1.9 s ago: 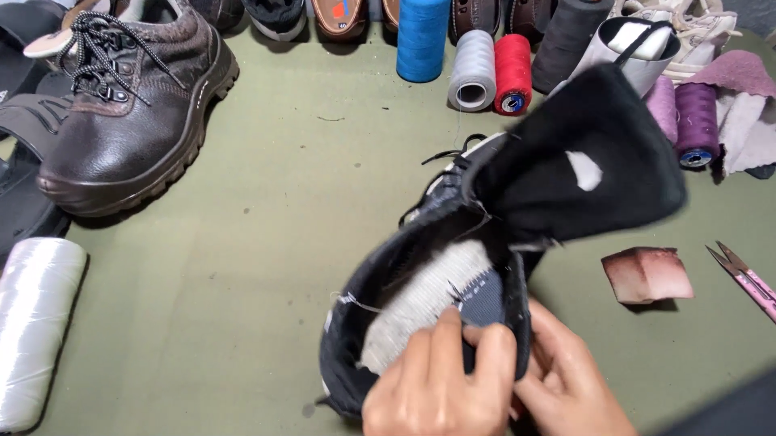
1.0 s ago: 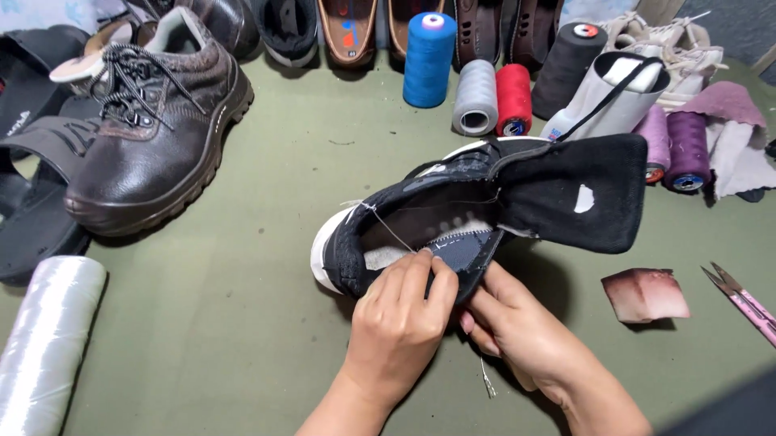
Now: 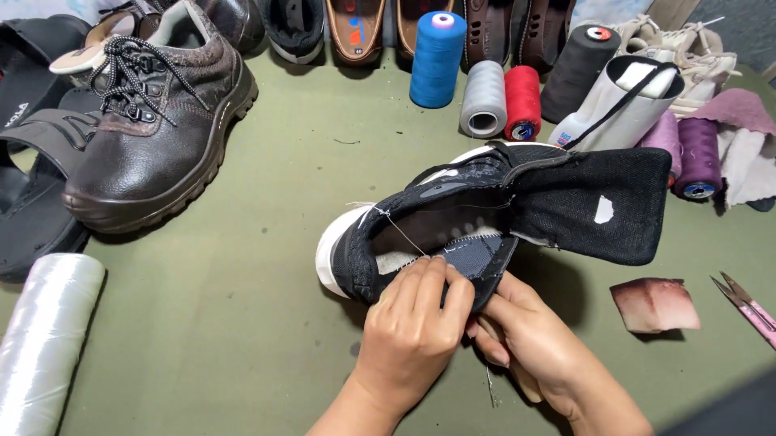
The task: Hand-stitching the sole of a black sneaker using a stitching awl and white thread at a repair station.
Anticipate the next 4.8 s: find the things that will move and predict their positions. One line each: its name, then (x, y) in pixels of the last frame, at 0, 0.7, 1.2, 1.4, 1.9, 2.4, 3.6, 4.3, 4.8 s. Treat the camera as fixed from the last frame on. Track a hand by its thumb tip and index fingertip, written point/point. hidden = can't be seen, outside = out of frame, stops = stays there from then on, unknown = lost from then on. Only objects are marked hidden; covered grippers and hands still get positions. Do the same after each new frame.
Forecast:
black sneaker with white sole: (439, 222) (449, 244) (448, 244) (440, 254) (440, 261) (437, 256) stops
wooden-handled stitching awl: hidden (458, 305) (473, 326) (485, 340) (496, 359) (503, 355) (483, 339) (493, 343) (494, 341)
length of white stitching thread: (406, 237) (366, 214) (419, 267) (441, 290) (444, 306) (445, 292) (434, 292) (441, 289) (443, 288)
left hand: (438, 270)/(447, 281) (412, 272)/(416, 264) (411, 269)/(410, 238) (408, 291)/(415, 255) (410, 297)/(417, 264) (405, 290)/(413, 258) (402, 289)/(417, 249) stops
right hand: (463, 293)/(449, 290) (463, 315)/(436, 284) (475, 328)/(441, 286) (476, 340)/(447, 293) (469, 354)/(452, 315) (470, 346)/(456, 312) (452, 329)/(445, 306) (472, 334)/(460, 313) (477, 335)/(465, 310)

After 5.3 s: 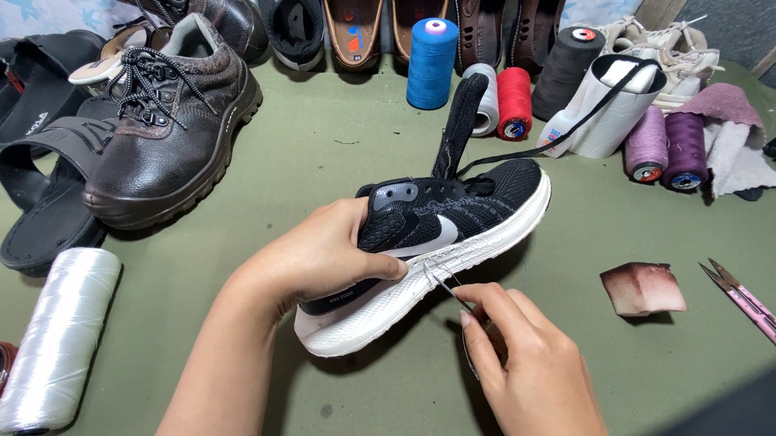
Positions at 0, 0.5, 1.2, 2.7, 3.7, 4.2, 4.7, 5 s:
wooden-handled stitching awl: (485, 325) (483, 323) (482, 321) (486, 342) (494, 351) (496, 351) (493, 349) (492, 345)
right hand: (470, 320)/(458, 299) (469, 321)/(460, 296) (467, 317)/(459, 290) (472, 327)/(459, 275) (464, 334)/(445, 291) stops

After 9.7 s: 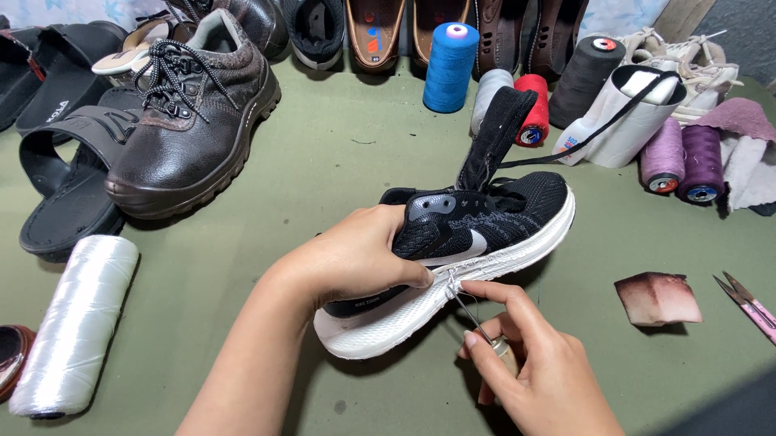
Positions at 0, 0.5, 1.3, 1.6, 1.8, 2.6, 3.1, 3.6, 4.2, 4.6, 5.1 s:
black sneaker with white sole: (452, 248) (451, 246) (447, 243) (440, 240) (432, 228) (468, 269) (446, 273) (442, 267) (441, 265) (441, 271) (435, 271)
wooden-handled stitching awl: (503, 352) (485, 378) (574, 328) (589, 323) (582, 326) (595, 349) stops
length of white stitching thread: (453, 288) (443, 303) (503, 276) (481, 298) (481, 298) (504, 263) (480, 285) (452, 323) (451, 328) stops
left hand: (424, 279)/(428, 245) (425, 279)/(427, 244) (422, 275)/(428, 248) (416, 267)/(429, 237) (406, 254)/(422, 226) (455, 281)/(456, 241) (445, 296)/(433, 254) (437, 299)/(428, 316) (429, 302)/(414, 337) (389, 299)/(403, 346) (361, 279)/(383, 279)
right hand: (471, 338)/(461, 292) (454, 375)/(448, 325) (549, 319)/(551, 298) (561, 318)/(564, 294) (550, 318)/(554, 279) (527, 275)/(522, 256) (499, 296)/(502, 312) (443, 342)/(461, 366) (445, 341)/(453, 379) (456, 339)/(463, 375) (446, 343)/(460, 373)

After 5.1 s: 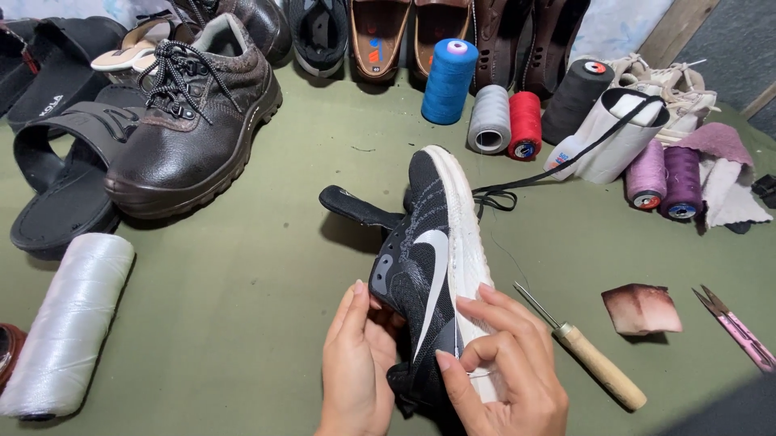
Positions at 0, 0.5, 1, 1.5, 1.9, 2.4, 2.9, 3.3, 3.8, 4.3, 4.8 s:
black sneaker with white sole: (436, 276) (427, 278) (424, 277) (425, 278) (425, 277) (426, 277) (440, 268) (440, 263) (432, 260) (426, 254) (429, 262)
wooden-handled stitching awl: (584, 351) (584, 351) (584, 351) (584, 351) (584, 351) (584, 351) (584, 351) (584, 351) (583, 348) (552, 351) (535, 350)
length of white stitching thread: (458, 335) (452, 345) (450, 345) (453, 342) (453, 341) (457, 343) (486, 333) (529, 294) (464, 311) stops
left hand: (362, 283)/(384, 283) (386, 285)/(399, 263) (397, 285)/(416, 273) (401, 288)/(419, 275) (393, 300)/(411, 287) (188, 350)/(195, 347) (432, 301)/(430, 288) (426, 266)/(442, 258) (393, 250)/(405, 248) (404, 279)/(402, 253) (407, 288)/(408, 276)
right hand: (448, 346)/(461, 375) (437, 356)/(453, 374) (436, 359)/(453, 374) (442, 353)/(456, 379) (443, 348)/(457, 380) (437, 349)/(456, 386) (453, 348)/(464, 378) (506, 329)/(516, 350) (568, 346)/(572, 326) (526, 347)/(536, 326) (501, 346)/(501, 335)

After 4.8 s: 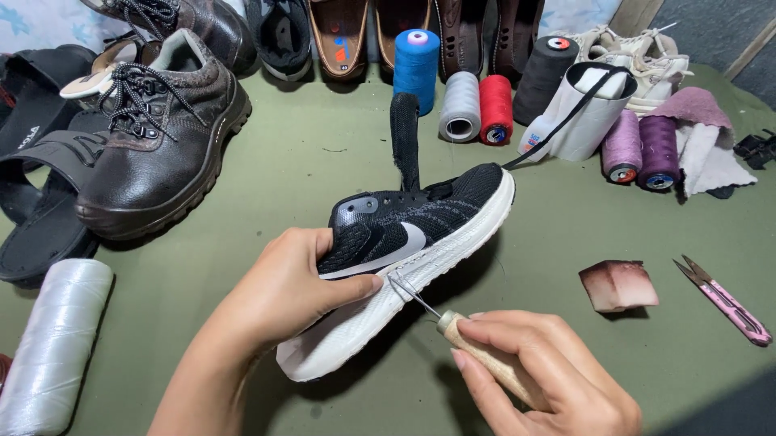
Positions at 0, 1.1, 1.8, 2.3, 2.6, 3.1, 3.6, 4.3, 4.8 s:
black sneaker with white sole: (395, 258) (401, 259) (405, 259) (414, 266) (414, 254) (423, 237) stops
wooden-handled stitching awl: (472, 340) (457, 343) (450, 343) (454, 347) (467, 334) (474, 318) (474, 326) (471, 333) (470, 342)
left hand: (374, 286)/(377, 274) (381, 288)/(378, 276) (384, 291)/(375, 281) (390, 297)/(362, 299) (390, 280)/(376, 276) (391, 282)/(389, 242) (392, 284)/(379, 253) (410, 285)/(393, 252) (403, 272)/(381, 249)
right hand: (460, 337)/(458, 326) (452, 340)/(441, 333) (453, 340)/(438, 329) (457, 351)/(438, 339) (463, 335)/(448, 322) (465, 310)/(463, 294) (466, 323)/(461, 300) (460, 336)/(458, 307) (638, 271)/(619, 234)

